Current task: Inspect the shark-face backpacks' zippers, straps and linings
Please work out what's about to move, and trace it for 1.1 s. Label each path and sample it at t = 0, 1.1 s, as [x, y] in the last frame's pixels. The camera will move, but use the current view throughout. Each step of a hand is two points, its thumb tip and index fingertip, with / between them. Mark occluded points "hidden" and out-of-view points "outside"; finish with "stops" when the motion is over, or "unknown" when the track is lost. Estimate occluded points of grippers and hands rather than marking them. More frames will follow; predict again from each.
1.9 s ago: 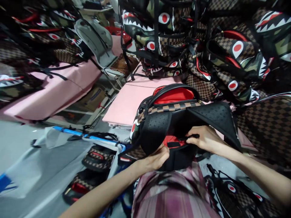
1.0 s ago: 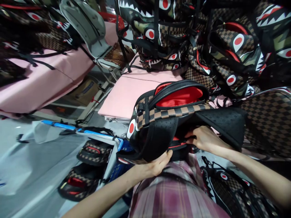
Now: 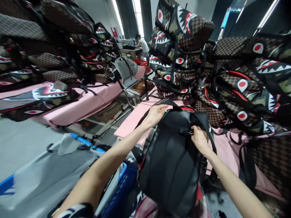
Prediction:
checkered shark-face backpack with red lining: [174, 157] [180, 141]
small black thread snips: [190, 132] [201, 116]
left hand: [165, 109]/[169, 107] [176, 127]/[171, 133]
right hand: [195, 133]/[191, 130] [193, 119]/[191, 121]

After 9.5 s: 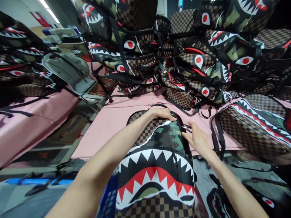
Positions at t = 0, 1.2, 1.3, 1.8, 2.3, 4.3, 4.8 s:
checkered shark-face backpack with red lining: [156, 167] [154, 168] [154, 167] [155, 168] [151, 171] hidden hidden
small black thread snips: [187, 128] [184, 168] [184, 168] [196, 133] stops
left hand: [177, 120]/[168, 120] [165, 129]/[167, 127] [164, 145]/[166, 144] [174, 160]/[170, 160] [170, 207]/[171, 210] unknown
right hand: [182, 132]/[184, 126] [179, 171]/[177, 164] [179, 170]/[176, 163] [194, 133]/[195, 129] [177, 142]/[182, 129] unknown

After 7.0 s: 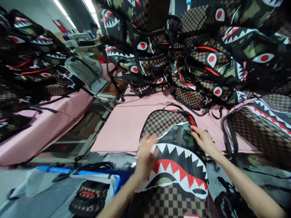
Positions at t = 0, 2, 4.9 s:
right hand: [193, 132]/[189, 127] outside outside

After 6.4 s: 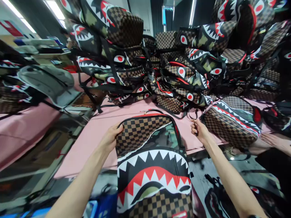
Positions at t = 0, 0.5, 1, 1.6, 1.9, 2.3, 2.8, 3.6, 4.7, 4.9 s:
checkered shark-face backpack with red lining: [153, 170] [151, 170] [149, 172] [156, 179] [151, 178] [155, 174] [152, 162] [158, 165] [162, 154] [159, 155]
small black thread snips: [194, 124] [192, 171] [189, 173] [152, 141] [159, 148] [163, 146] [162, 147] [191, 153] [182, 114] [182, 109]
left hand: [127, 126]/[129, 122] [120, 204]/[132, 199] [105, 178]/[119, 169] [160, 169]/[157, 172] [147, 164]/[144, 169] [139, 156]/[141, 157] [161, 114]/[165, 111] [179, 172]/[184, 168] [174, 118]/[175, 113] [176, 110]/[174, 113]
right hand: [193, 119]/[190, 122] [181, 171]/[187, 176] [178, 177]/[184, 182] [151, 146]/[151, 141] [156, 151]/[159, 148] [161, 149]/[163, 147] [162, 146]/[157, 144] [187, 153]/[187, 151] [177, 111]/[177, 114] [175, 113]/[176, 110]

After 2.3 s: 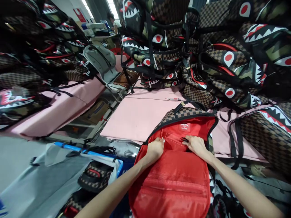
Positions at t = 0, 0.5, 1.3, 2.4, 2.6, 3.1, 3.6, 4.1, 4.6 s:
checkered shark-face backpack with red lining: [174, 165] [174, 153] [180, 158] [192, 151] [186, 151] [181, 152] [179, 160] [176, 161] [176, 159]
small black thread snips: [185, 140] [184, 141] [216, 159] [222, 113] [221, 107] [214, 122] [209, 120] [171, 180] [170, 183]
left hand: [162, 143]/[163, 143] [191, 107]/[195, 105] [205, 176]/[210, 173] [211, 116]/[213, 110] [214, 107]/[208, 109] [168, 101]/[167, 103] [152, 139]/[153, 139] [149, 143]/[148, 146] [151, 116]/[153, 116]
right hand: [183, 143]/[185, 142] [185, 141]/[179, 137] [212, 157]/[212, 155] [217, 108]/[215, 112] [214, 109]/[214, 107] [210, 120]/[209, 120] [206, 120]/[206, 119] [171, 178]/[159, 175] [172, 183]/[159, 178]

